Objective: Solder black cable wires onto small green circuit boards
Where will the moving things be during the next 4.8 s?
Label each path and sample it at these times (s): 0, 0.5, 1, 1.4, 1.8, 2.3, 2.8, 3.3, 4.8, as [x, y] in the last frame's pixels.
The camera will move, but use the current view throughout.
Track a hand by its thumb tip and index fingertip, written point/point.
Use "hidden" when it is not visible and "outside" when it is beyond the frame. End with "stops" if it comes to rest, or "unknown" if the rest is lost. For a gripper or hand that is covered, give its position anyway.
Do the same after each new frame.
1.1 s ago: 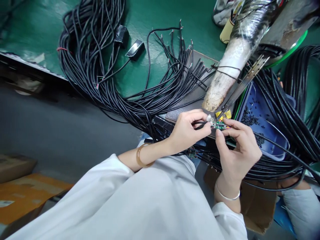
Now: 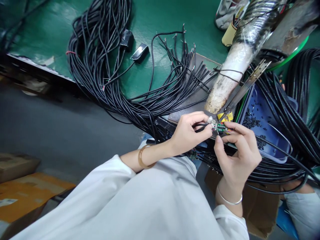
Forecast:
small green circuit board with black cable: [221, 129] [225, 136] [216, 139] [216, 144] [214, 145] [217, 148] [220, 145] [224, 149] [223, 137]
thin silver solder wire: [282, 136] [290, 139] [282, 143] [281, 146] [278, 149] [283, 152] [299, 137] [277, 147] [247, 141]
left hand: [211, 127]/[210, 130] [210, 142]/[209, 132] [204, 146]/[201, 146] [210, 143]/[207, 145] [208, 147]/[206, 149] [207, 146]/[201, 146] [213, 152]/[203, 149] [213, 151]/[203, 151] [214, 144]/[203, 148]
right hand: [217, 137]/[220, 141] [221, 143]/[224, 147] [218, 146]/[220, 147] [217, 149]/[218, 150] [214, 149]/[215, 151] [218, 150]/[221, 153] [229, 140]/[230, 140] [226, 155]/[221, 157] [260, 137]/[262, 136]

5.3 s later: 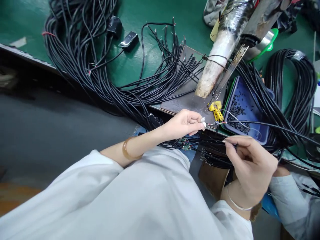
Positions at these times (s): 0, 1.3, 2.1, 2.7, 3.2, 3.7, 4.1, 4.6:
small green circuit board with black cable: [216, 124] [216, 126] [214, 127] [214, 132] [209, 131] [209, 128] [206, 126] [208, 115]
thin silver solder wire: [240, 123] [230, 116] [231, 116] [243, 117] [258, 118] [277, 119] [294, 127] [288, 126]
left hand: [210, 126]/[197, 131] [204, 132]/[197, 134] [208, 132]/[202, 135] [209, 139]/[203, 141] [201, 135]/[196, 139] [201, 134]/[196, 137] [205, 128]/[200, 129] [207, 113]/[199, 120]
right hand: [229, 143]/[228, 141] [213, 134]/[212, 133] [215, 137]/[217, 134] [215, 141]/[215, 137] unknown

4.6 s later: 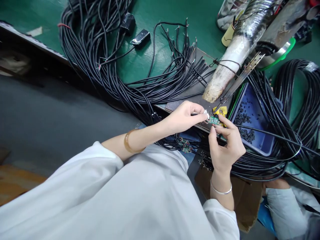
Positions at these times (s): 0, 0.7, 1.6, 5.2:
small green circuit board with black cable: [214, 121] [217, 117] [212, 120] [184, 163]
left hand: [212, 119]/[203, 124] [214, 113]/[211, 119] [203, 121]/[203, 122] [183, 87]/[182, 89]
right hand: [211, 130]/[214, 131] [215, 125]/[217, 125] [214, 124]/[215, 125] [244, 177]/[242, 163]

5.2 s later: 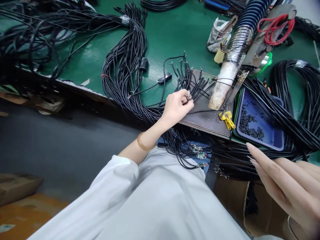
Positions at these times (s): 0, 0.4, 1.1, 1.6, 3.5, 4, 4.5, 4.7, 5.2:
small green circuit board with black cable: hidden hidden hidden hidden hidden [220, 140] [221, 133] [221, 134] [233, 126]
pair of black cables with stripped ends: [189, 97] [176, 89] [194, 105] [156, 105] [204, 130] [206, 134] [207, 128] stops
thin silver solder wire: hidden hidden hidden [297, 108] hidden hidden [303, 144] [282, 135] [295, 134]
left hand: [190, 102]/[190, 103] [178, 90]/[177, 90] [190, 110]/[192, 110] [162, 99]/[163, 107] [217, 132]/[214, 136] [227, 143]/[212, 141] [228, 133]/[211, 135] [228, 132]/[213, 134] [220, 129]/[216, 132]

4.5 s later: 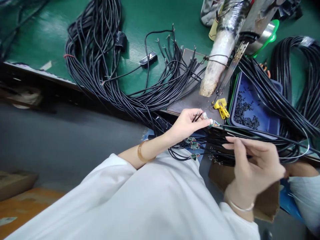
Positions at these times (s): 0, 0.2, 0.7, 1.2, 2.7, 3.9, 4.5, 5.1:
small green circuit board with black cable: [213, 123] [214, 124] [226, 115] [214, 112] [218, 106] [219, 112] [219, 118] [213, 116]
pair of black cables with stripped ends: [198, 118] [197, 118] [197, 118] [196, 112] [199, 104] [200, 114] [198, 119] [196, 116]
thin silver solder wire: [305, 133] [282, 124] [297, 123] [280, 122] [289, 115] hidden [288, 119] [282, 120]
left hand: [221, 123]/[203, 126] [221, 122]/[204, 124] [213, 119]/[208, 122] [209, 115]/[199, 123] [210, 109]/[208, 114] [214, 115]/[208, 117] [208, 121]/[207, 126] [211, 117]/[204, 123]
right hand: [231, 143]/[235, 140] [211, 131]/[214, 129] [229, 117]/[234, 120] [217, 117]/[221, 119] [215, 114]/[219, 116] [219, 117]/[222, 118] [220, 120]/[225, 124] [216, 119]/[220, 122]

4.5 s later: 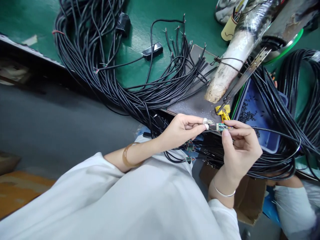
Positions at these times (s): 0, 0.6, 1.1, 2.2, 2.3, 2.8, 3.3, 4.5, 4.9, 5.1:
small green circuit board with black cable: [222, 127] [216, 123] [216, 122] [216, 120] [216, 119] [220, 115] [222, 115] [217, 121] [217, 121] [220, 117]
pair of black cables with stripped ends: [199, 125] [197, 121] [197, 120] [199, 120] [199, 120] [203, 115] [204, 114] [201, 120] [201, 118] [203, 115]
thin silver solder wire: [298, 141] [292, 141] [290, 138] [289, 138] [289, 138] [296, 134] [300, 136] hidden [278, 138] [283, 130]
left hand: [210, 129]/[208, 133] [214, 125]/[205, 130] [212, 123]/[203, 130] [209, 123]/[206, 127] [208, 123]/[205, 126] [213, 118]/[210, 121] [214, 115]/[210, 120] [209, 121]/[205, 126] [211, 121]/[206, 126] [214, 118]/[211, 122]
right hand: [223, 129]/[227, 134] [219, 128]/[222, 131] [218, 126]/[221, 130] [215, 125]/[219, 130] [214, 125]/[218, 130] [217, 121]/[221, 125] [216, 120]/[220, 123] unknown

